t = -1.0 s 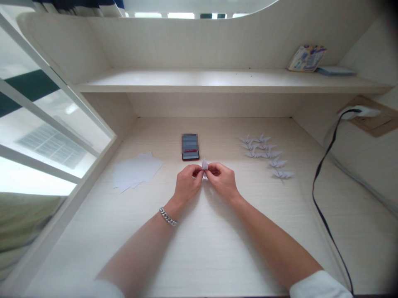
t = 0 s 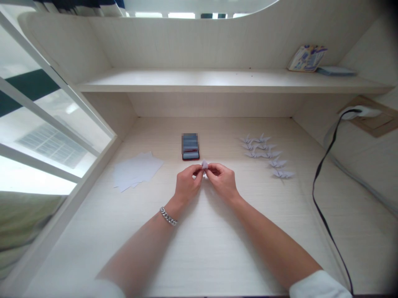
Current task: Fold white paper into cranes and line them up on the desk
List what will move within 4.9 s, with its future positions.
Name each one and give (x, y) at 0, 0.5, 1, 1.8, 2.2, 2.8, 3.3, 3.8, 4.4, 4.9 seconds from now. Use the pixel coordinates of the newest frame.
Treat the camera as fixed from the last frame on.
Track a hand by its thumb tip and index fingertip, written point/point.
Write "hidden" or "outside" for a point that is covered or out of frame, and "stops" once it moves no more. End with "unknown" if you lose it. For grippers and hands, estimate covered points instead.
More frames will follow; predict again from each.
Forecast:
left hand: (204, 172)/(206, 168) (203, 171)/(206, 168) (206, 172)/(207, 168) (204, 171)/(207, 168) (204, 169)/(204, 168) (204, 170)/(199, 162) (205, 172)/(201, 165) (205, 174)/(201, 165) (203, 174)/(206, 167) (203, 173)/(205, 169)
right hand: (208, 170)/(204, 167) (207, 170)/(203, 165) (211, 165)/(211, 163) (207, 168)/(207, 166) (206, 169)/(206, 168) (205, 169)/(205, 168) (207, 168)/(206, 169) (206, 172)/(207, 164) (210, 174)/(207, 175) (212, 171)/(210, 170)

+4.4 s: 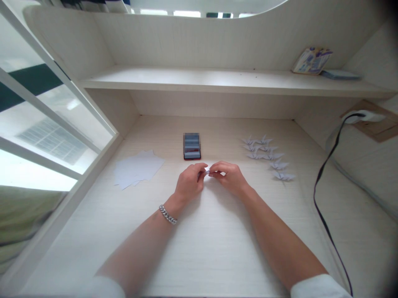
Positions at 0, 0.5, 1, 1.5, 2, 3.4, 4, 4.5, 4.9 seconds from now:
left hand: (204, 174)/(208, 167) (204, 173)/(207, 168) (207, 175)/(208, 169) (206, 173)/(207, 169) (207, 173)/(206, 169) (209, 173)/(204, 166) (205, 170)/(200, 164) (202, 167)/(197, 161) (206, 170)/(201, 164)
right hand: (211, 174)/(209, 175) (213, 171)/(211, 171) (212, 172)/(211, 169) (210, 174)/(209, 171) (209, 173)/(209, 171) (208, 168)/(208, 169) (203, 176)/(205, 180) (203, 176)/(204, 179) (209, 169)/(208, 167)

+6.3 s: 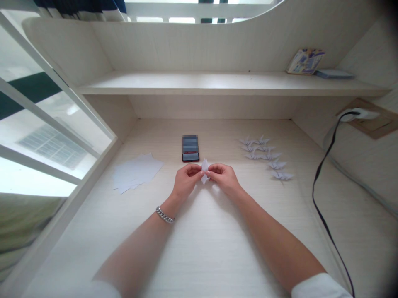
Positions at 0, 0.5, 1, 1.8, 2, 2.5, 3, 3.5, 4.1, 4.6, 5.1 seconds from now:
left hand: (205, 174)/(202, 170) (205, 176)/(205, 173) (205, 176)/(203, 173) (204, 175)/(203, 173) (203, 177)/(204, 174) (205, 176)/(203, 171) (205, 177)/(201, 172) (205, 176)/(200, 172) (203, 174)/(198, 168) stops

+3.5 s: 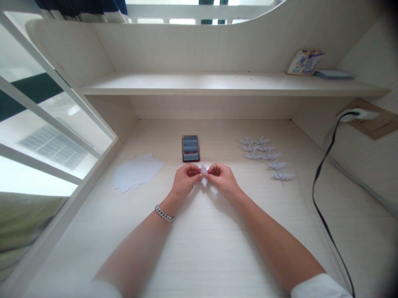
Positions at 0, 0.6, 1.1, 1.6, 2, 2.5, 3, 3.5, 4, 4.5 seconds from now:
left hand: (205, 176)/(200, 172) (204, 174)/(198, 168) (202, 172)/(195, 165) (203, 173)/(196, 166) (204, 173)/(197, 166) (203, 173)/(199, 167) (205, 174)/(204, 171) (205, 176)/(204, 174) (204, 175)/(203, 171) (205, 176)/(202, 172)

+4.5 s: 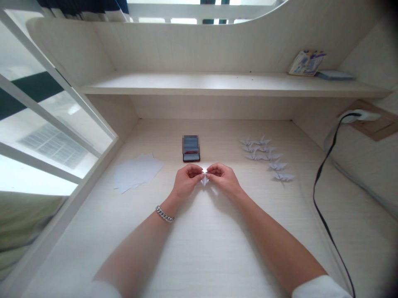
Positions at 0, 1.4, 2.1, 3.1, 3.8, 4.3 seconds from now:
left hand: (206, 176)/(202, 172) (205, 173)/(202, 168) (206, 174)/(206, 176) (204, 172)/(200, 163) (204, 172)/(204, 170) (203, 170)/(203, 168)

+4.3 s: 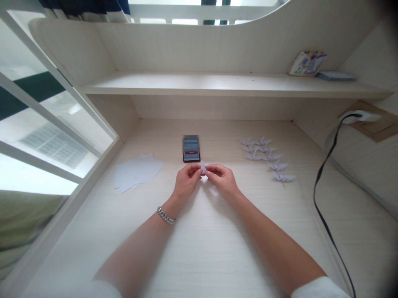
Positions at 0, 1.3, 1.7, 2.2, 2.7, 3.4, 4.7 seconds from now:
left hand: (203, 171)/(203, 168) (204, 171)/(205, 171) (204, 170)/(205, 172) (202, 171)/(203, 173) (202, 170)/(203, 173) (204, 171)/(204, 173) (209, 177)/(205, 171)

